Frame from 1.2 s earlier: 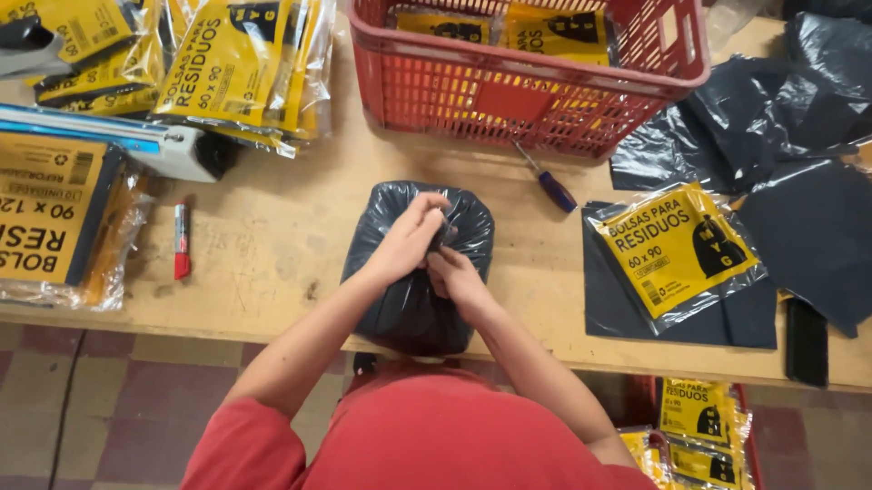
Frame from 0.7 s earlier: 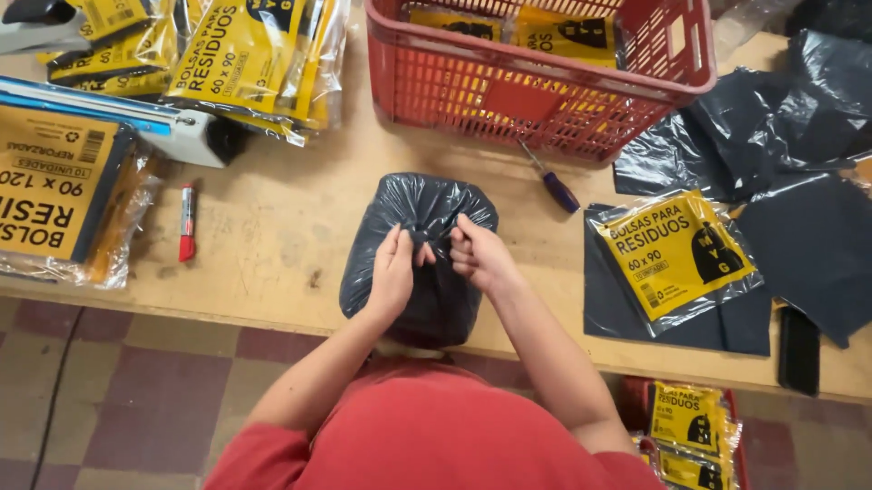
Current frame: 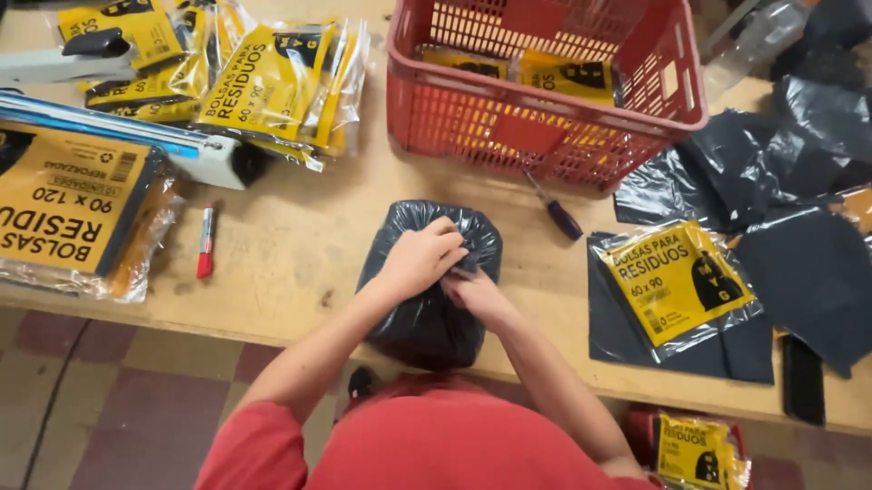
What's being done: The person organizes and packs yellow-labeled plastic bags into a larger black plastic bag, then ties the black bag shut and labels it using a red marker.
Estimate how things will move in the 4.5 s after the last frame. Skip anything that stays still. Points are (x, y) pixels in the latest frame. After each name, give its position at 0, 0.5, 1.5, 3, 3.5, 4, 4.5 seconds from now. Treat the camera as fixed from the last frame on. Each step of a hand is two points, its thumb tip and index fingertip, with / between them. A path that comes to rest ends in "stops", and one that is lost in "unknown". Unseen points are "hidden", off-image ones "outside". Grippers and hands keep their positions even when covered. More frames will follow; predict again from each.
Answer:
filled black plastic bag: (429, 283) (430, 274) (428, 270) (412, 219) stops
red and white marker: (207, 237) (207, 237) (207, 237) (289, 253) (476, 338) (403, 327) (401, 330)
red marker cap: (204, 267) (204, 267) (204, 267) (260, 279) (357, 332) (426, 255) (424, 251)
left hand: (463, 248)/(449, 250) (439, 274)/(446, 266) (400, 243)/(394, 241) (269, 283)/(268, 279) (373, 340)/(375, 341) (438, 259)/(436, 250) (439, 256)/(435, 251)
right hand: (439, 278)/(445, 281) (445, 271)/(447, 288) (464, 303)/(474, 317) (378, 342)/(368, 327) (471, 335)/(454, 318) (409, 323)/(404, 307) (399, 336)/(404, 312)

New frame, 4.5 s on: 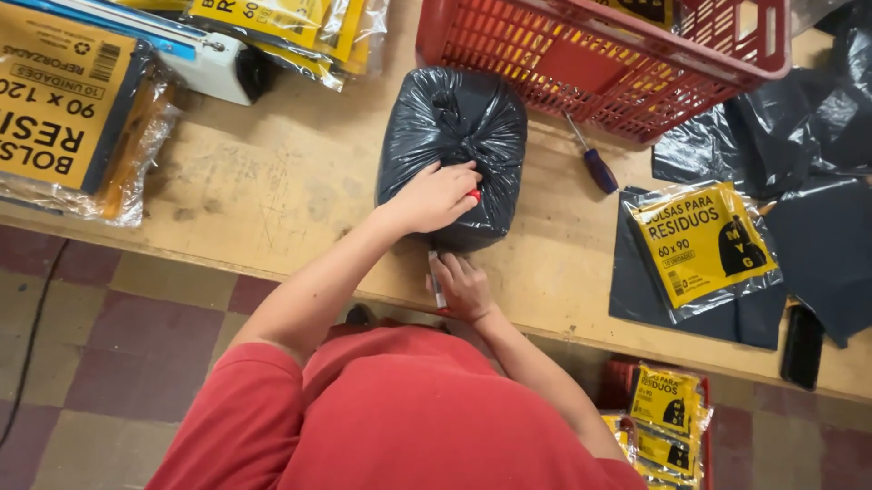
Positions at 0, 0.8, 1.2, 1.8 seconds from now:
red and white marker: (436, 278) (439, 278) (541, 250) (441, 197)
red marker cap: (473, 195) (471, 193) (445, 204) (395, 206)
left hand: (481, 201)/(474, 196) (481, 200)/(474, 197) (457, 214)/(461, 196) (408, 222)/(409, 203)
right hand: (426, 283)/(432, 259) (428, 277)/(434, 261) (516, 248)/(515, 238) (427, 205)/(426, 195)

